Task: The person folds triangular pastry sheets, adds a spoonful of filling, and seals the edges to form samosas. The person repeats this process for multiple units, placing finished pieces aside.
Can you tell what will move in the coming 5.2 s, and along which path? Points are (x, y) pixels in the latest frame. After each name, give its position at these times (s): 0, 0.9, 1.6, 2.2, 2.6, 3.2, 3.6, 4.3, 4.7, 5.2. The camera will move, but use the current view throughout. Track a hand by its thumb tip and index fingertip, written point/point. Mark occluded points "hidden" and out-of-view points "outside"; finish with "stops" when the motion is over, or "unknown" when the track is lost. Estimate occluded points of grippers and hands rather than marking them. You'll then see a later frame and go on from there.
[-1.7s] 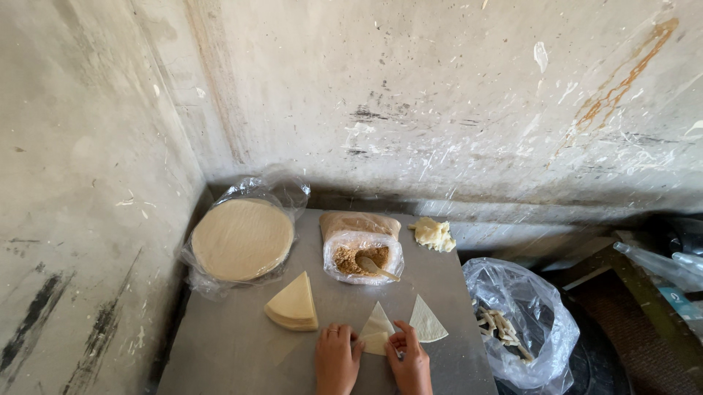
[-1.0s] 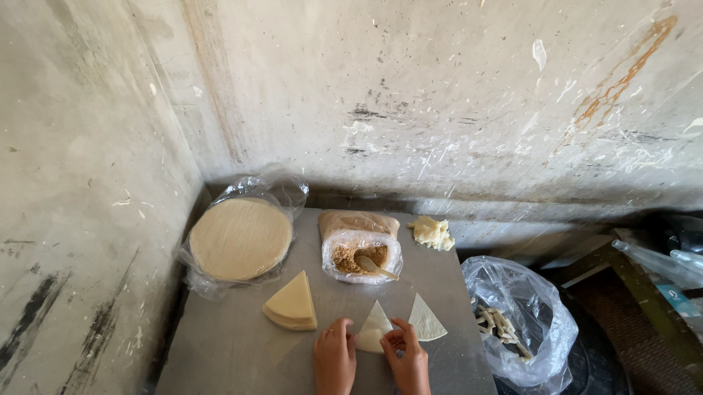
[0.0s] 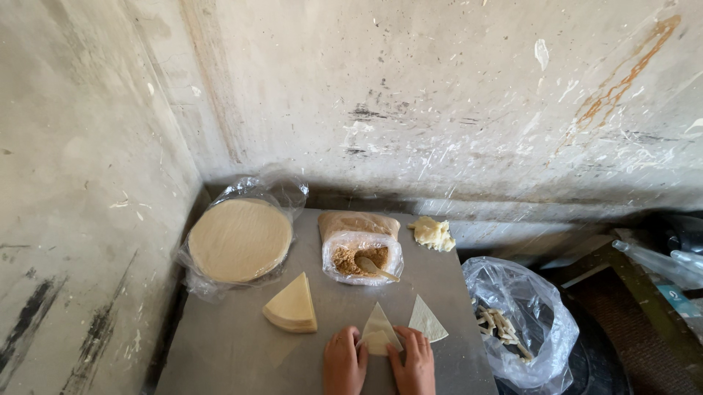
right hand: (392, 343)/(399, 325) (445, 262)/(437, 246) (447, 268)/(444, 241) (449, 262)/(440, 236) (431, 276)/(425, 267) (400, 329)/(377, 306) (409, 320)/(376, 303) (395, 278)/(403, 258) (390, 271)/(402, 254) (401, 270)/(413, 257)

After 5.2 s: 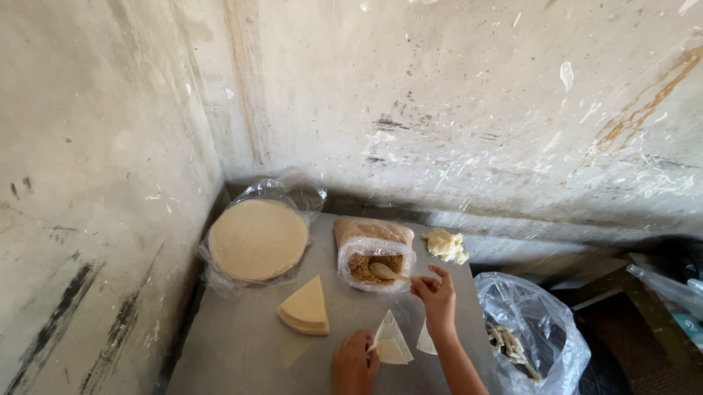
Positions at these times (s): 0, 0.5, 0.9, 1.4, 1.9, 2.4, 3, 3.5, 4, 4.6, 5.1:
plastic spoon: (390, 273) (403, 323) (401, 349) (404, 345) (404, 345) (405, 344) (412, 321) (385, 273) stops
right hand: (417, 280)/(429, 268) (436, 331)/(441, 318) (428, 361)/(440, 339) (433, 359)/(444, 340) (435, 359)/(444, 343) (434, 359)/(443, 346) (443, 335)/(452, 320) (397, 284)/(413, 265) (398, 350)/(416, 324) (402, 359)/(416, 331) (411, 356)/(418, 332)

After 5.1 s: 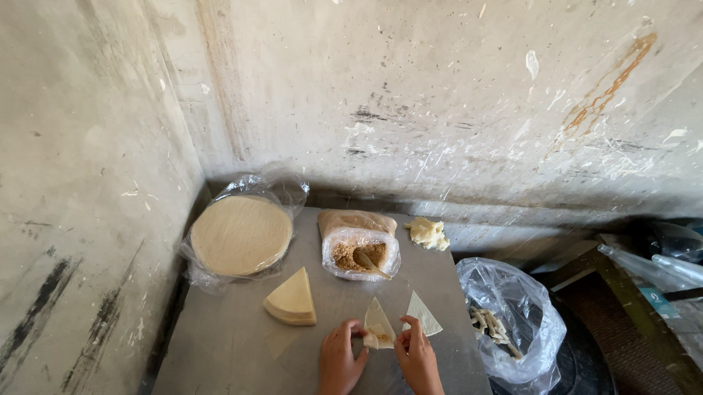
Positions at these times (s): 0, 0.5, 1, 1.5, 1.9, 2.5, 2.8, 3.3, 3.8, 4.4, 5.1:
triangular pastry sheet: (378, 327) (376, 324) (376, 320) (376, 318) (378, 314) (378, 315) (377, 310) (383, 298) (516, 319) hidden hidden
triangular pastry sheet: (422, 315) (422, 315) (422, 315) (422, 315) (422, 315) (422, 315) (422, 315) (422, 315) (422, 315) (376, 325) (369, 331)
left hand: (365, 349)/(358, 325) (367, 344)/(365, 336) (368, 328)/(364, 325) (369, 332)/(364, 330) (371, 326)/(367, 322) (366, 317)/(366, 311) (362, 321)/(368, 297) (364, 329)/(359, 307) (412, 338)/(397, 328) (358, 337)/(354, 327) (362, 339)/(352, 328)
right hand: (398, 342)/(404, 319) (389, 346)/(397, 317) (379, 331)/(385, 304) (381, 337)/(388, 312) (383, 328)/(388, 306) (393, 320)/(390, 300) (402, 336)/(386, 298) (395, 308)/(389, 277) (521, 321)/(533, 307) (406, 312)/(392, 303) (385, 324)/(370, 302)

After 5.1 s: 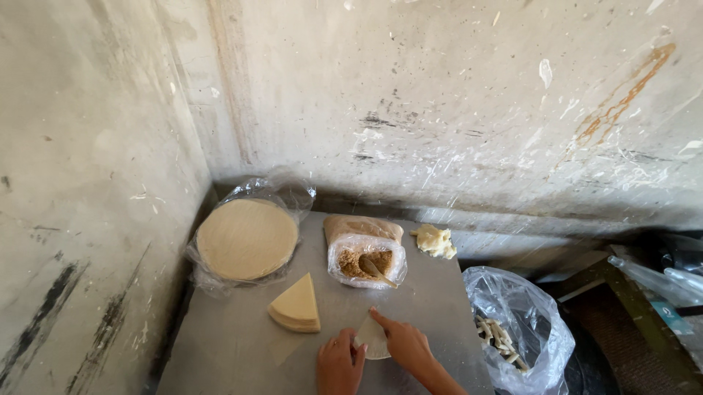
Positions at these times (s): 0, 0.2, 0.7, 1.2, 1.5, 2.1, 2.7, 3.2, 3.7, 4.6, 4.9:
plastic spoon: (373, 270) (373, 270) (373, 270) (373, 270) (373, 270) (373, 270) (373, 270) (373, 270) (376, 274) (389, 349) (394, 348)
small pastry scrap: (286, 349) (286, 349) (286, 349) (286, 349) (289, 347) (369, 349) (366, 358) (376, 352) (376, 352) hidden hidden
left hand: (365, 347)/(355, 335) (365, 348)/(354, 337) (365, 350)/(357, 337) (280, 343)/(261, 336) (276, 343)/(266, 342) (358, 345)/(352, 336) (360, 347)/(350, 341) (363, 348)/(356, 341) (364, 346)/(355, 334) (360, 343)/(353, 331) (367, 340)/(354, 331)
right hand: (388, 332)/(373, 309) (395, 342)/(376, 309) (400, 326)/(380, 309) (400, 343)/(375, 316) (386, 353)/(374, 325) (374, 346)/(378, 322) (367, 351)/(378, 323) (391, 311)/(406, 292) (393, 285)/(402, 271) (416, 359)/(425, 339) (416, 361)/(427, 339)

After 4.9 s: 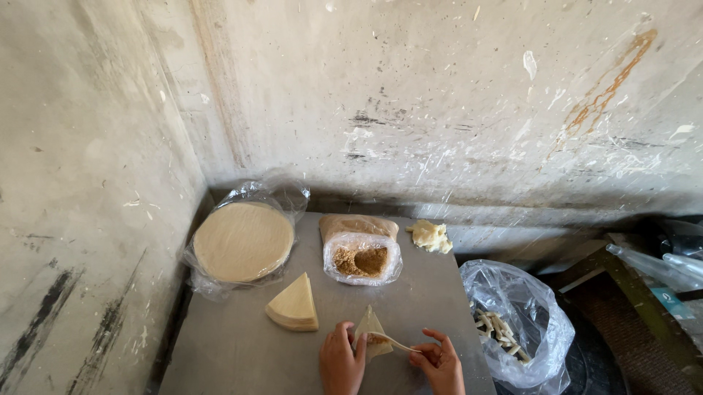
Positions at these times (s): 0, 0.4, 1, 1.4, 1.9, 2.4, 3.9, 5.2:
plastic spoon: (392, 341) (392, 341) (394, 344) (400, 293) (371, 266) stops
left hand: (365, 334)/(352, 325) (368, 341)/(354, 325) (368, 343)/(354, 327) (359, 342)/(352, 327) (359, 344)/(349, 325) (357, 360)/(356, 333) (361, 336)/(358, 333) (365, 328)/(358, 324)
right hand: (415, 353)/(425, 332) (418, 352)/(427, 332) (421, 357)/(430, 338) (429, 310)/(434, 300) (392, 289)/(406, 267) (390, 346)/(397, 320) (373, 340)/(380, 312) (376, 334)/(379, 327)

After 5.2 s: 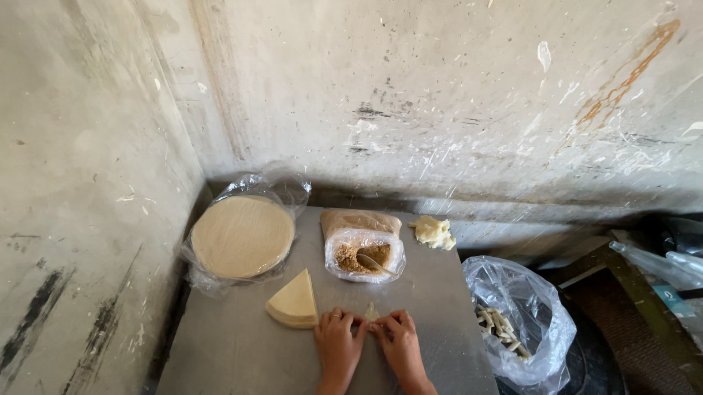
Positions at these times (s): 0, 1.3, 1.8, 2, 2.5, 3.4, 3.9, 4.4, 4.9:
triangular pastry sheet: (371, 318) (430, 306) hidden hidden hidden hidden hidden hidden hidden
triangular pastry sheet: hidden (298, 292) (298, 289) (381, 298) (394, 323) (379, 332) stops
left hand: (366, 324)/(358, 320) (308, 307)/(300, 304) (301, 286)/(296, 288) (376, 310)/(369, 307) (374, 325)/(364, 312) (376, 344)/(360, 323) (376, 346)/(359, 320) (369, 340)/(358, 325) (367, 339)/(358, 326)
right hand: (377, 329)/(379, 322) (442, 309)/(439, 301) (520, 302)/(523, 297) (474, 255)/(476, 244) (453, 259)/(444, 242) (402, 316)/(387, 308) (397, 322)/(382, 312) (400, 338)/(383, 311) (405, 333)/(387, 316)

